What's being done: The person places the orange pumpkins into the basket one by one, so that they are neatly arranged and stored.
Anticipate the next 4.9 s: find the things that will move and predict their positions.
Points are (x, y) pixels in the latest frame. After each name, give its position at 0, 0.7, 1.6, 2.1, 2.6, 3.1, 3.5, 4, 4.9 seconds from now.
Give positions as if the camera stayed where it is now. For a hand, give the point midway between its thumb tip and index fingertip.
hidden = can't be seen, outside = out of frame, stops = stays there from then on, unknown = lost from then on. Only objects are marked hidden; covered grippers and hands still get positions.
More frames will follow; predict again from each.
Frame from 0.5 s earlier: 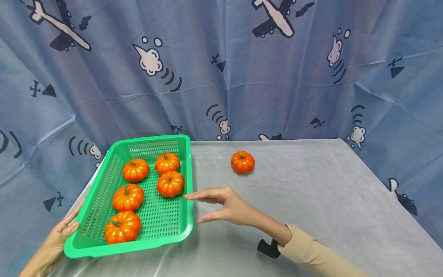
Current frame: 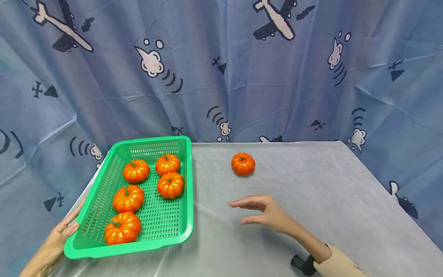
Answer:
small orange pumpkin: (243, 164) (243, 164) (243, 164) (243, 164) (240, 164) (246, 159) (246, 158) (245, 160) (221, 165)
right hand: (244, 212) (284, 178) (261, 168) (254, 161) (241, 163) (244, 160) (243, 156) (242, 157) (216, 163)

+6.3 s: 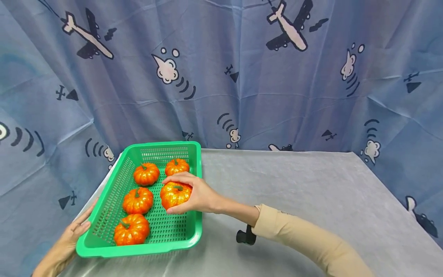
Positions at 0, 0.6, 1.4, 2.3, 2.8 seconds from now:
small orange pumpkin: (177, 197) (168, 205) (171, 226) stops
right hand: (173, 198) (165, 209) (174, 232) (179, 236) (177, 234)

